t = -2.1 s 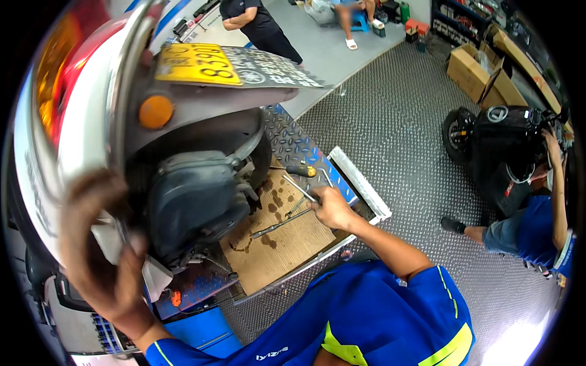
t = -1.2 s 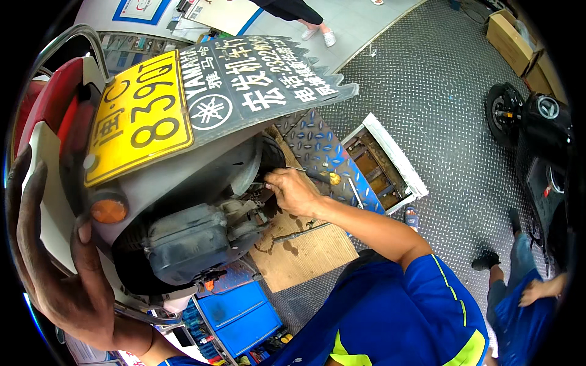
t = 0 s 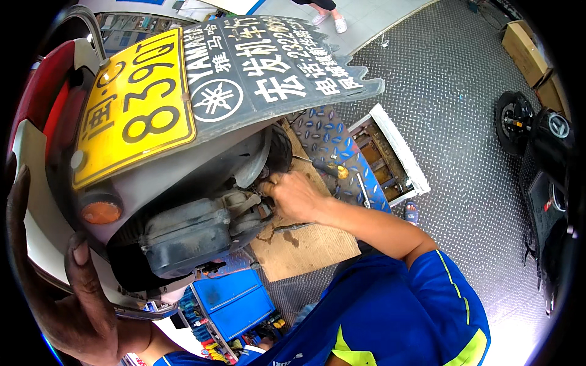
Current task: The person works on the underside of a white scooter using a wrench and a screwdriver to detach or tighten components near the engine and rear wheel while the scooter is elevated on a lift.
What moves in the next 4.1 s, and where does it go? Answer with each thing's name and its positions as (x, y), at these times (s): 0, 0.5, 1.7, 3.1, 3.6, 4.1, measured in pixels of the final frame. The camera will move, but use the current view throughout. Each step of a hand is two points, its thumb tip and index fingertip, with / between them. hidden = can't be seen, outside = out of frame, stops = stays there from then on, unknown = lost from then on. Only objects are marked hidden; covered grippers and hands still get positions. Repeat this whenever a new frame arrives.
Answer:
silver combination wrench: (266, 181) (260, 192) hidden hidden hidden hidden
left hand: (64, 240)/(27, 217) (66, 245)/(29, 221) (76, 246)/(35, 219) (72, 258)/(31, 233) unknown
right hand: (281, 200)/(267, 187) (276, 203)/(261, 187) (279, 187)/(280, 183) (286, 191)/(270, 180) (283, 182)/(280, 177) (280, 181)/(279, 175)

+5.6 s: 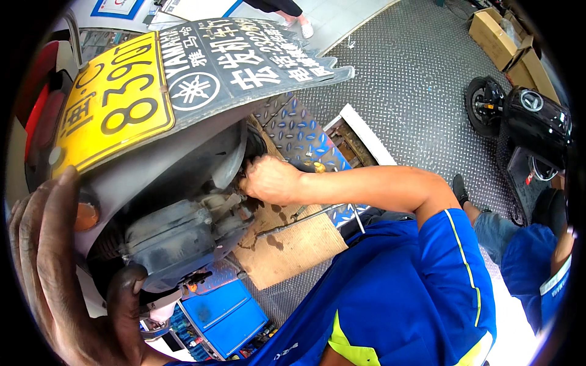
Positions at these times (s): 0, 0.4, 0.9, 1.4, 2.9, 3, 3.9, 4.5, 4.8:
silver combination wrench: hidden hidden hidden hidden (309, 177) (308, 176) (249, 179) stops
left hand: (126, 256)/(67, 159) (105, 258)/(61, 180) (106, 256)/(65, 175) (124, 259)/(77, 163) (152, 262)/(93, 165) (155, 264)/(94, 166) (150, 275)/(89, 175) (149, 279)/(88, 181) (151, 279)/(88, 182)
right hand: (257, 188)/(259, 183) (255, 193)/(256, 190) (256, 189)/(260, 189) (259, 192)/(252, 187) (314, 197)/(319, 195) (314, 198)/(319, 195) (254, 173)/(254, 176) (251, 181)/(250, 180) (252, 183)/(248, 179)

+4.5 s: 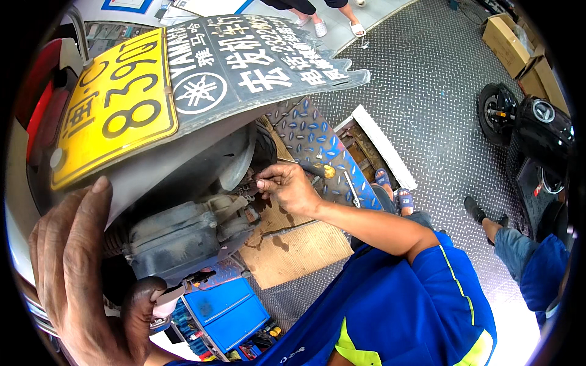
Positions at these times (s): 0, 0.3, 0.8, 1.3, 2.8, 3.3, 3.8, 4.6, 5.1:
silver combination wrench: (255, 182) (254, 182) (255, 184) (250, 196) (261, 176) (264, 172) (254, 197) (255, 180) (259, 179)
left hand: (150, 290)/(87, 191) (152, 290)/(87, 192) (160, 295)/(95, 194) (169, 292)/(97, 186) (167, 294)/(113, 190) (172, 294)/(112, 190) (171, 294)/(120, 192) (172, 297)/(118, 193) (183, 296)/(118, 193)
right hand: (258, 183)/(257, 182) (259, 185)/(255, 181) (262, 192)/(258, 185) (257, 208)/(250, 198) (259, 170)/(264, 172) (255, 174)/(263, 172) (254, 201)/(255, 196) (260, 177)/(255, 177) (259, 181)/(253, 179)

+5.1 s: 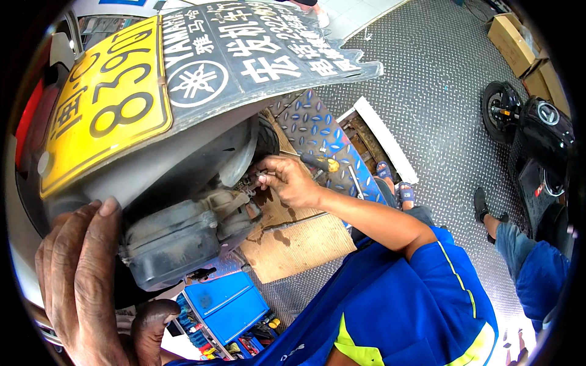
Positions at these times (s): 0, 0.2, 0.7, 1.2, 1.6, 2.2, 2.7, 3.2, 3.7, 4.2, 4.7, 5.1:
silver combination wrench: (258, 175) (257, 176) (246, 187) (254, 178) (256, 175) (254, 174) (252, 172) (253, 170) (250, 194) (246, 190) (239, 191) (243, 187)
left hand: (184, 315)/(105, 206) (177, 315)/(106, 208) (178, 319)/(106, 211) (181, 316)/(105, 211) (175, 313)/(107, 212) (178, 320)/(106, 208) (179, 314)/(113, 209) (176, 310)/(118, 205) (184, 316)/(112, 208) (189, 318)/(111, 208) (181, 314)/(120, 205) (177, 312)/(118, 205)
right hand: (258, 177)/(252, 175) (258, 180)/(252, 180) (258, 212)/(242, 192) (256, 175)/(250, 172) (253, 170)/(253, 182) (253, 168)/(253, 179) (252, 166)/(252, 175) (254, 171)/(257, 169) (245, 198)/(245, 191) (245, 201)/(239, 187) (244, 202)/(233, 190) (241, 196)/(233, 189)

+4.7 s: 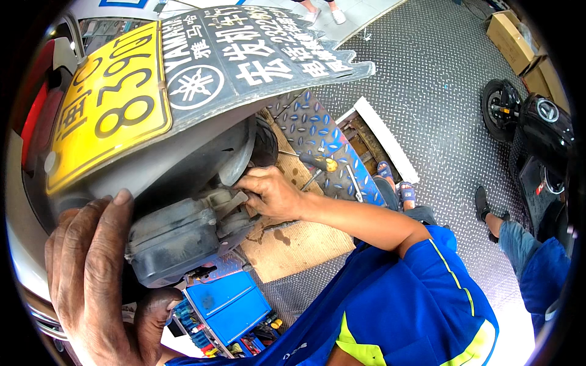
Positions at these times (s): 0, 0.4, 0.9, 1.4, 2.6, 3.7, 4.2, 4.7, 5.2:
silver combination wrench: (240, 188) (245, 184) (250, 180) (248, 173) hidden (251, 175) (254, 175) (251, 191) (256, 170)
right hand: (245, 199)/(235, 187) (242, 193)/(234, 186) (251, 174)/(256, 177) (255, 169)/(245, 166) (254, 179)/(248, 177) (253, 177)/(249, 180) (258, 177)/(253, 177) (255, 200)/(248, 186) (262, 160)/(259, 171)

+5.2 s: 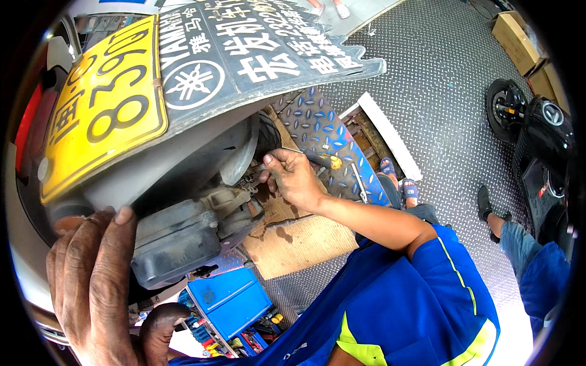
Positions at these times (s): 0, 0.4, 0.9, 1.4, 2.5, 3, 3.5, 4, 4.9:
silver combination wrench: (259, 167) (256, 165) (257, 164) (244, 187) hidden hidden hidden hidden (297, 185)
left hand: (183, 310)/(124, 210) (183, 311)/(123, 211) (186, 313)/(128, 210) (186, 311)/(128, 209) (173, 306)/(100, 212) (151, 299)/(102, 224) (154, 294)/(104, 219) (155, 299)/(104, 228) (199, 325)/(108, 223)
right hand: (265, 157)/(262, 168) (257, 157)/(256, 173) (258, 156)/(260, 179) (249, 185)/(262, 203) unknown

